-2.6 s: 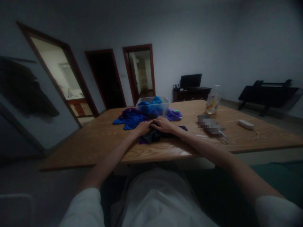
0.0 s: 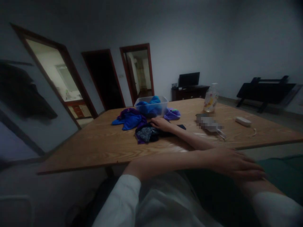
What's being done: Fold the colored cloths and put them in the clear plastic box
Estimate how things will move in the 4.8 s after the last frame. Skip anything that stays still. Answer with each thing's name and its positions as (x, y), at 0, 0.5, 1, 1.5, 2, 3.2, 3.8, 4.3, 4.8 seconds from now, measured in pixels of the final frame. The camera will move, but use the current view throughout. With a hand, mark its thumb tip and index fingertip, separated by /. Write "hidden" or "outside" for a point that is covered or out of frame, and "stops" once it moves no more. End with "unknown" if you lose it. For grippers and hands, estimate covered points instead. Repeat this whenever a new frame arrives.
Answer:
black patterned cloth: (152, 133) (152, 133) (156, 132) (156, 131) (156, 130) (155, 130) (155, 128) (157, 129) (157, 128)

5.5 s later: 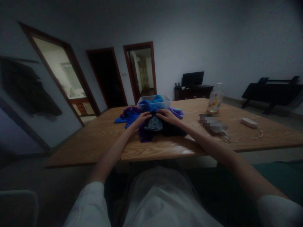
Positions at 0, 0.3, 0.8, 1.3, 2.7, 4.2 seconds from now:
left hand: (153, 116)/(153, 114) (153, 115)/(153, 113) (151, 116)/(154, 112) (153, 116)/(155, 112) (155, 116)/(155, 114) (147, 114)/(147, 110)
right hand: (157, 114)/(158, 116) (158, 115)/(157, 115) (156, 119)/(155, 117) (158, 118)/(159, 117) (159, 118)/(157, 117) (155, 118)/(155, 110)

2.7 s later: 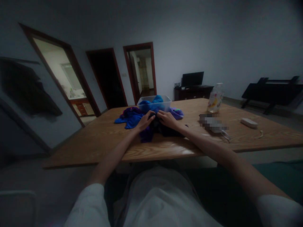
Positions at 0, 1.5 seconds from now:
left hand: (155, 117)/(155, 114) (147, 114)/(147, 111)
right hand: (159, 118)/(157, 118) (155, 118)/(155, 110)

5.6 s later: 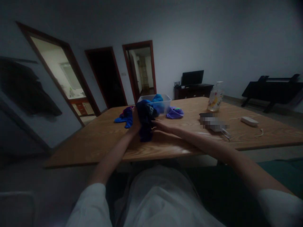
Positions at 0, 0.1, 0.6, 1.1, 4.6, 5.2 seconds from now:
black patterned cloth: (147, 115) (147, 115) (155, 116) (159, 111) (149, 124) (152, 105)
left hand: (146, 113)/(143, 107) (146, 113)/(145, 107) (151, 117)/(155, 113) (150, 117)/(152, 117) unknown
right hand: (151, 121)/(148, 122) (152, 120)/(148, 121) (151, 120)/(149, 120) (157, 116)/(158, 117) (154, 122)/(154, 121) (160, 100)/(165, 110)

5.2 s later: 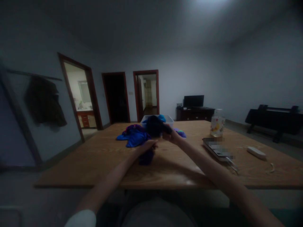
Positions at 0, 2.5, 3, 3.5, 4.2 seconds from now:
black patterned cloth: (155, 126) (158, 120) stops
light purple cloth with colorful print: (180, 134) (154, 130) (148, 133) (150, 139) (151, 143)
left hand: (159, 140)/(157, 146) (130, 126)/(133, 126) unknown
right hand: (163, 122)/(168, 132) (181, 126)/(176, 125) (181, 123)/(181, 123) (174, 128)/(171, 128) (171, 134)/(173, 137)

